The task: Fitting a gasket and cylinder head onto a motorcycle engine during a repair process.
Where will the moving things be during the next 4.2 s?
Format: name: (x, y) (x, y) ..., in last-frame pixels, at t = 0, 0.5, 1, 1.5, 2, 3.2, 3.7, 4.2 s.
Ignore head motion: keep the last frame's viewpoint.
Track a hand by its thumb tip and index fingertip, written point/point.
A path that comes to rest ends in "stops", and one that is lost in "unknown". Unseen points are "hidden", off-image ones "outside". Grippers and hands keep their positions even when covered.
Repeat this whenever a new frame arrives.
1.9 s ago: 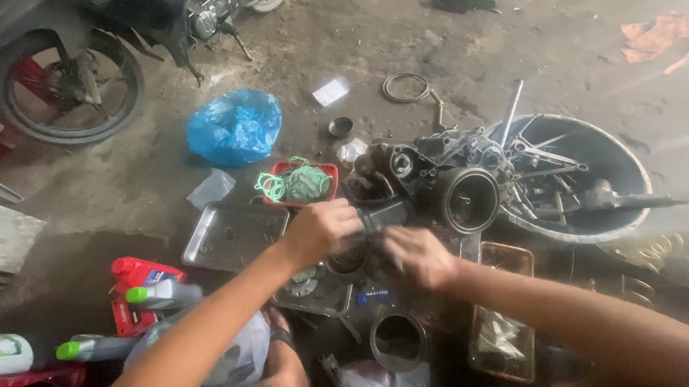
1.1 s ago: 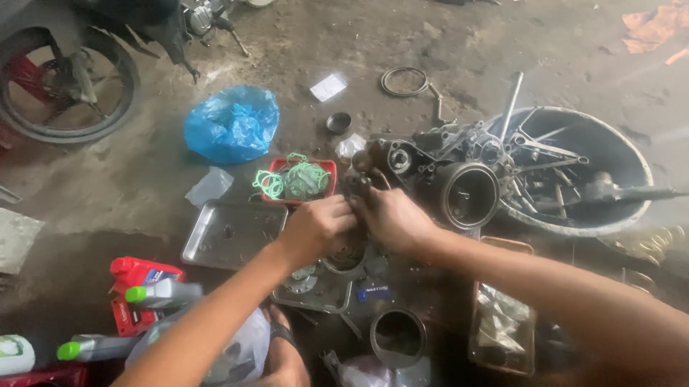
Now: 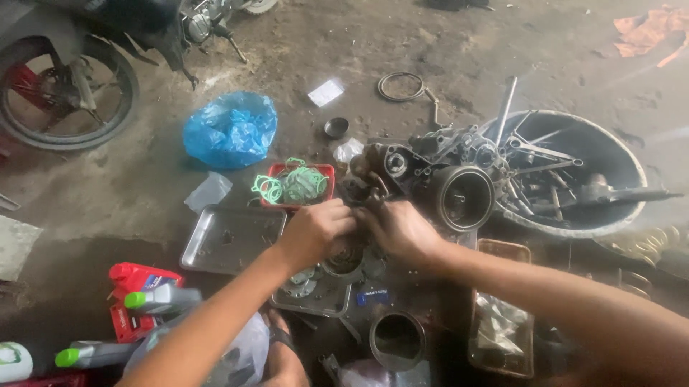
small metal wrench: (380, 250) (381, 250) (386, 259) (377, 205) hidden (374, 203) (370, 236) hidden
right hand: (356, 215)/(371, 226) (389, 264)/(373, 256) (405, 288)/(374, 257) (366, 220)/(374, 231) (391, 289)/(382, 282) (356, 224)/(371, 238) (369, 243)/(372, 242) (362, 229)/(373, 242)

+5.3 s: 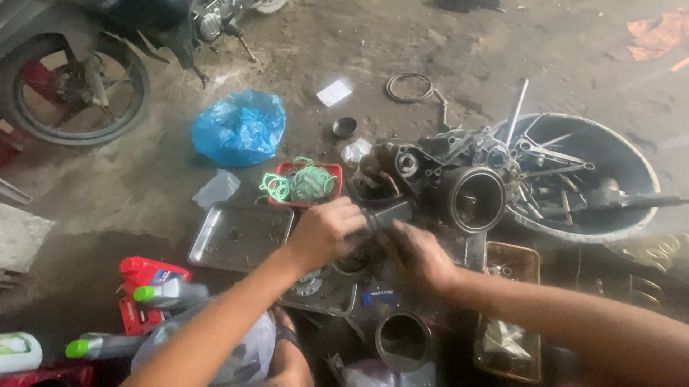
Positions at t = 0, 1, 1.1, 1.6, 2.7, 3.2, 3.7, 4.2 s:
small metal wrench: (385, 239) (380, 234) (377, 249) (390, 209) (402, 275) (390, 256) (390, 211) (381, 236)
left hand: (353, 230)/(356, 232) (358, 228)/(357, 231) (361, 233)/(358, 237) (363, 244)/(352, 250) stops
right hand: (380, 240)/(383, 238) (383, 247)/(372, 245) (396, 290)/(383, 274) (370, 234)/(374, 232) (402, 283)/(389, 272) (378, 249)/(385, 258) (370, 234)/(390, 246) (379, 247)/(385, 252)

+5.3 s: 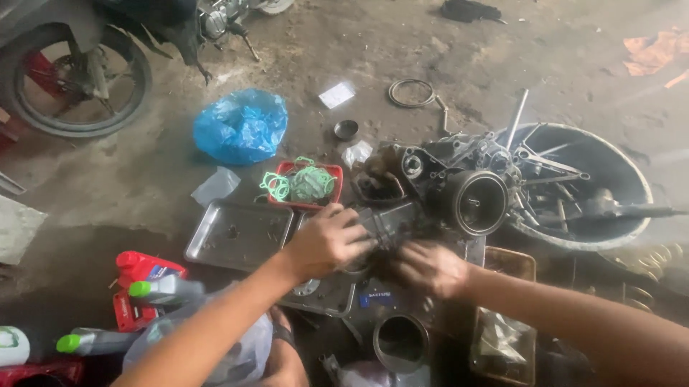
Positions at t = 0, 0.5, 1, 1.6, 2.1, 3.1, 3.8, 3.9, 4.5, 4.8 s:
small metal wrench: (390, 256) (397, 265) (389, 213) (387, 242) (382, 235) hidden (393, 205) (391, 219) (394, 211) (390, 252)
right hand: (402, 285)/(402, 275) (395, 268)/(390, 256) (367, 232)/(380, 233) (388, 258)/(381, 247) (374, 243)/(378, 248) (374, 226)/(388, 237) (370, 228)/(382, 235) (389, 249)/(377, 231) (373, 234)/(379, 236) (402, 285)/(389, 271)

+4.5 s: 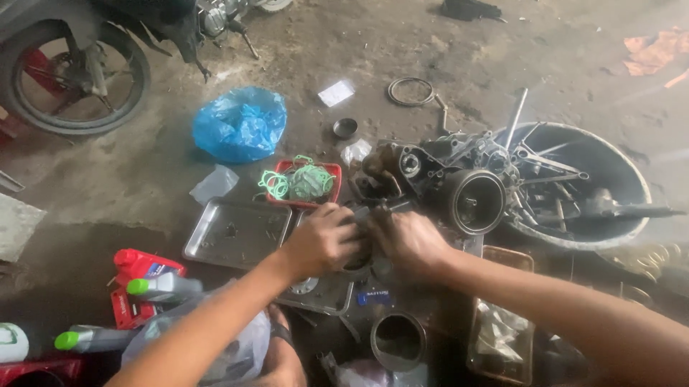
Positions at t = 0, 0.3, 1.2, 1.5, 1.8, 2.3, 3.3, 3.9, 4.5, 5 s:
small metal wrench: (390, 209) (385, 250) (381, 233) (386, 215) (393, 260) (381, 217) (388, 207) (396, 261) (385, 212) hidden
left hand: (366, 243)/(356, 249) (365, 245)/(361, 247) (363, 243)/(356, 247) (363, 244)/(354, 250) (364, 243)/(357, 248) (364, 248)/(357, 250) (362, 246)/(354, 250) (364, 243)/(358, 247) (336, 217)/(341, 215) (297, 238)/(298, 234)
right hand: (369, 233)/(375, 234) (397, 283)/(385, 269) (379, 244)/(387, 247) (371, 236)/(376, 236) (392, 266)/(390, 251) (372, 243)/(373, 239) (379, 222)/(379, 229) (391, 263)/(388, 254) (373, 234)/(380, 232) (375, 256)/(378, 253)

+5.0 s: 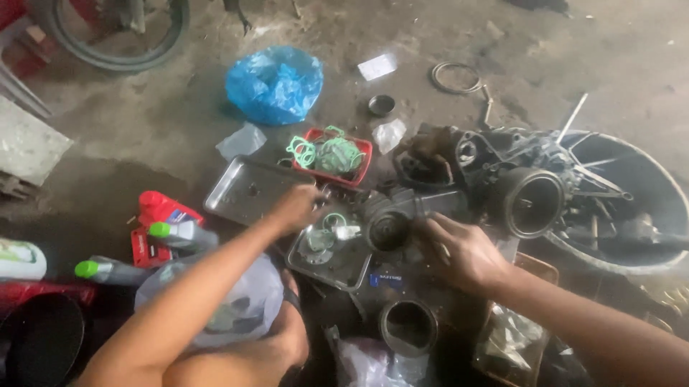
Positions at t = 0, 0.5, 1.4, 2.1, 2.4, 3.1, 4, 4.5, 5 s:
cylinder head cover with green gasket: (320, 239) (320, 239) (280, 227) (267, 271) (294, 298) (300, 311) (316, 314) (307, 298) (302, 269)
silver sealant tube with black nozzle: (347, 231) (347, 231) (347, 231) (324, 258) (339, 273) (390, 309) outside (339, 374) (474, 290)
left hand: (328, 210)/(328, 207) (313, 241)/(314, 233) (282, 243)/(275, 206) (269, 305)/(269, 238) (289, 345)/(294, 252) (296, 348)/(299, 269) (312, 342)/(301, 283) (310, 330)/(293, 268) (303, 310)/(300, 232)
right hand: (418, 243)/(420, 241) (399, 312)/(402, 313) (342, 230)/(344, 219) (323, 247)/(320, 257) (321, 276)/(319, 267) (362, 300)/(360, 283) outside (327, 340)/(304, 311) (438, 256)/(450, 254)

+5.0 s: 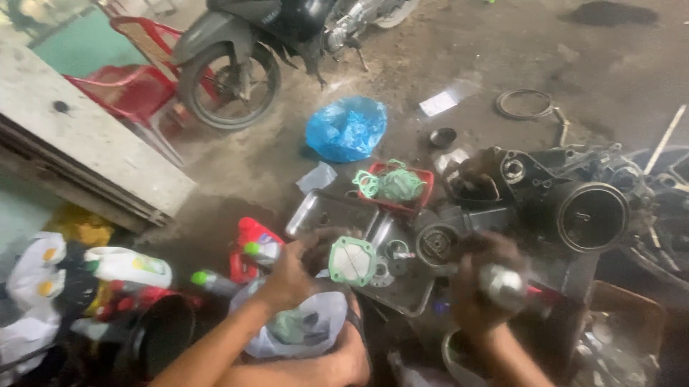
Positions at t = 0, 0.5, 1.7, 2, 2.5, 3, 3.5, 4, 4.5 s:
cylinder head cover with green gasket: (351, 261) (361, 239) (392, 236) stops
silver sealant tube with black nozzle: (504, 286) (527, 152) (526, 158) stops
left hand: (351, 294)/(350, 234) (372, 243)/(375, 223) (395, 242)/(389, 221) (402, 246)/(394, 223) (407, 248)/(396, 222) (408, 241)/(399, 219) (411, 248)/(397, 220) (411, 249)/(397, 225) (406, 241)/(399, 225)
right hand: (470, 257)/(479, 253) (501, 155)/(505, 152) (494, 160)/(501, 157) (490, 160)/(496, 158) (492, 161)/(495, 162) (493, 163)/(495, 165) (494, 164)/(495, 165) (494, 165)/(496, 167) (495, 164)/(501, 164)

